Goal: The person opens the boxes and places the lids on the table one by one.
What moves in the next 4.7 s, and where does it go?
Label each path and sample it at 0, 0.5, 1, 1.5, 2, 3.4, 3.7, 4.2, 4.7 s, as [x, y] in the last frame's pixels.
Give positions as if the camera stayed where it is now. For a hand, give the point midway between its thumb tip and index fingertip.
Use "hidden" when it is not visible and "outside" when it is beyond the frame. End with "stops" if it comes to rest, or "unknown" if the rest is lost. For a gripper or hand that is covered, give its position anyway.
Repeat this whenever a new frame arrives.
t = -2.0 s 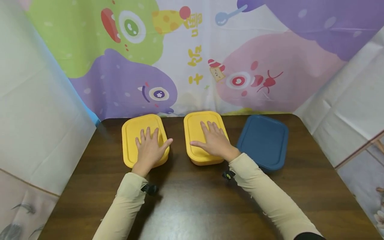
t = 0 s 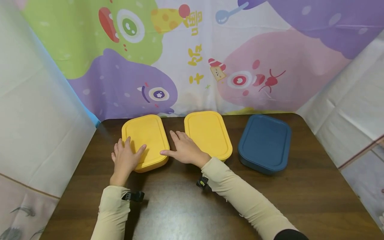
yellow plastic lid: [146, 141] [146, 141] [146, 141] [146, 142] [145, 141] [147, 143] [150, 146] [152, 149] [154, 150]
yellow plastic box base: [147, 146] [147, 146] [147, 146] [147, 147] [147, 147] [148, 149] [151, 151] [153, 155] [155, 155]
left hand: [138, 140] [133, 142] [130, 145] [128, 146] [128, 148] [128, 147] [131, 149] [134, 152] [136, 152]
right hand: [166, 140] [162, 143] [161, 143] [163, 143] [163, 144] [164, 149] [166, 153] [170, 156] [171, 157]

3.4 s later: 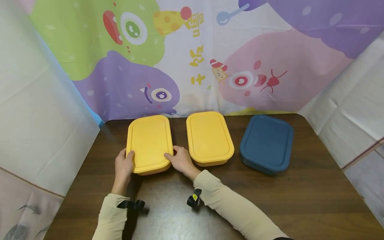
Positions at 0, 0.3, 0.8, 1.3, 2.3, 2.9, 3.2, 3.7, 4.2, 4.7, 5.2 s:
yellow plastic lid: [149, 143] [152, 146] [155, 149] stops
yellow plastic box base: [151, 149] [154, 151] [155, 154] stops
left hand: [131, 147] [134, 149] [137, 152] [138, 152] [138, 153] [138, 153] [138, 153] [140, 151] [156, 155] [162, 162] [164, 169]
right hand: [166, 149] [168, 153] [172, 156] [173, 156] [172, 160] [173, 158] [173, 160] [172, 159] stops

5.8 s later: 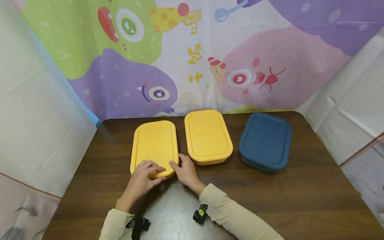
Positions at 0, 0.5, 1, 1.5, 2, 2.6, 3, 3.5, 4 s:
right hand: [172, 156] [172, 157] [170, 162] stops

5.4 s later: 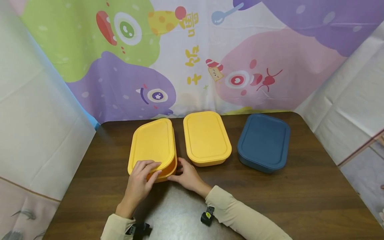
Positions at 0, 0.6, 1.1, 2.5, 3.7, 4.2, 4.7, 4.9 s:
yellow plastic lid: [152, 146] [151, 145] [149, 144] [141, 135] [123, 137] [120, 139] [118, 139] [116, 140]
left hand: [161, 166] [160, 164] [159, 163] [140, 154] [114, 151] [110, 151] [106, 149] [103, 149]

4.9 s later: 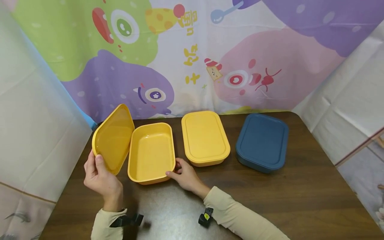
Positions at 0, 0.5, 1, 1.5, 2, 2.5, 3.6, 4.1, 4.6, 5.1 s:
yellow plastic lid: [113, 140] [111, 140] [110, 142] [110, 143] [107, 145] [105, 147] [101, 152] [101, 155] stops
left hand: [100, 149] [96, 148] [95, 148] [95, 151] [89, 156] [88, 159] [81, 167] [81, 173] [82, 177] [83, 177]

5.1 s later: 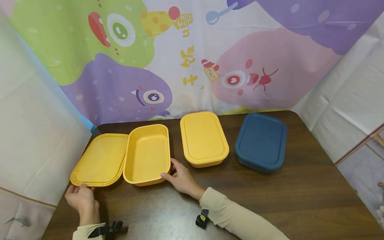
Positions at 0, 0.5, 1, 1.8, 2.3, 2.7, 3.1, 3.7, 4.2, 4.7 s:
yellow plastic box base: [148, 155] [144, 154] [142, 154] stops
left hand: [83, 180] [87, 178] [87, 179] [88, 181] [89, 181] [92, 179] [93, 174] [105, 164] [113, 157] [122, 152]

